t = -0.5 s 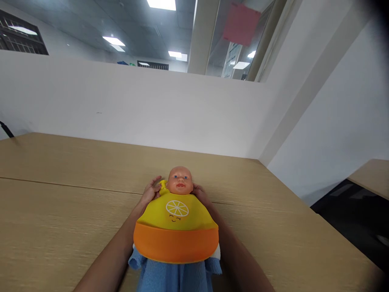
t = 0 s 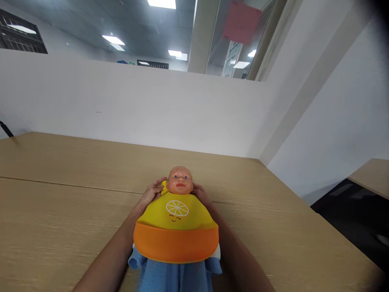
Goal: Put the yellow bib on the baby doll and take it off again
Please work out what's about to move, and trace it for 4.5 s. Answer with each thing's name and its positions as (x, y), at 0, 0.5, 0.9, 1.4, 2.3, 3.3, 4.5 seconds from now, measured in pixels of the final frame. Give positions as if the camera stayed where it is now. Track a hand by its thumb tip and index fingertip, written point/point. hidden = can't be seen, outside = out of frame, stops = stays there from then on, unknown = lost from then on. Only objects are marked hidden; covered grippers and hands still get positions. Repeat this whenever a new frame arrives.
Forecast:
left hand: (165, 187)/(167, 177) (167, 182)/(165, 187) (166, 182)/(163, 186) (165, 186)/(161, 189) (167, 189)/(167, 188) (165, 186)/(163, 183) (165, 187)/(167, 187)

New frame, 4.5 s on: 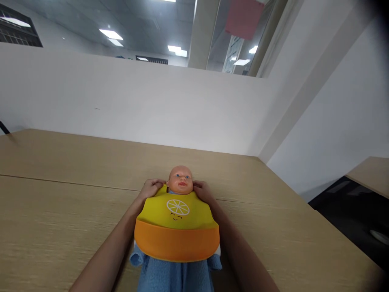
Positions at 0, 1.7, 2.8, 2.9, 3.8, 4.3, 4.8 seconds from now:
yellow bib with orange pocket: (177, 225) (176, 222) (177, 266) stops
left hand: (165, 185)/(167, 185) (159, 200)/(156, 187) outside outside outside outside outside
right hand: (193, 187)/(187, 188) (199, 200)/(196, 191) outside outside outside outside outside

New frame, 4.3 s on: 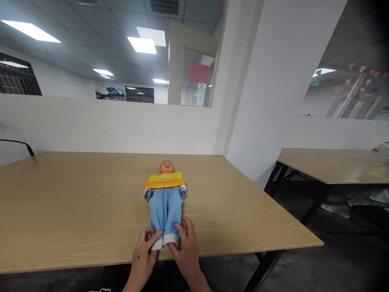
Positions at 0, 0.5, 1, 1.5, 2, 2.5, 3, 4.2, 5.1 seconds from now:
left hand: (156, 242)/(163, 231) (153, 246)/(162, 228) (156, 244)/(163, 229) (152, 246)/(163, 229) (150, 244)/(162, 227) (149, 244)/(162, 227) (149, 245)/(162, 227) (152, 238)/(149, 221) (152, 248)/(149, 247)
right hand: (175, 242)/(173, 223) (179, 243)/(173, 225) (176, 242)/(173, 225) (176, 242)/(173, 225) (174, 239)/(172, 223) (175, 239)/(171, 223) (175, 239)/(172, 224) (178, 241)/(179, 220) (172, 238)/(180, 216)

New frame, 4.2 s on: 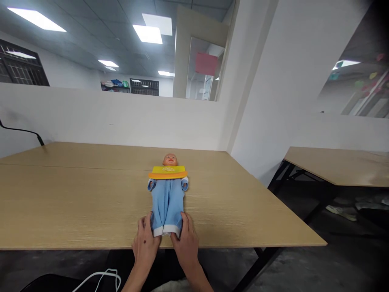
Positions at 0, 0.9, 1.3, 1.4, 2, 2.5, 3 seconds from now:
left hand: (154, 227)/(151, 212) (154, 237)/(151, 236) (163, 235)/(159, 238) (162, 234)/(160, 238) (163, 239)/(164, 238) (144, 202)/(146, 205) (145, 175)/(148, 176)
right hand: (179, 232)/(181, 212) (173, 229)/(182, 209) (173, 230)/(182, 209) (173, 229)/(182, 210) (173, 232)/(181, 211) (189, 201)/(190, 197) (192, 173)/(190, 176)

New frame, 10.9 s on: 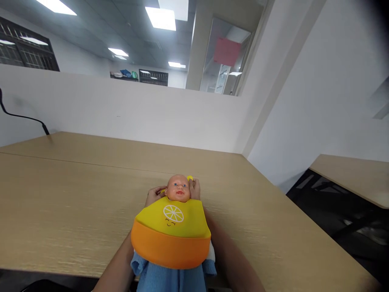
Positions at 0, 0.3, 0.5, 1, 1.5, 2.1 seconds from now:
yellow bib with orange pocket: (171, 230) (171, 228) (172, 228) (172, 231) (172, 236) (262, 205)
left hand: (169, 191)/(168, 188) (167, 191)/(166, 188) (165, 189)/(162, 185) (160, 185)/(158, 179) (164, 192)/(161, 182) (147, 235)/(152, 228)

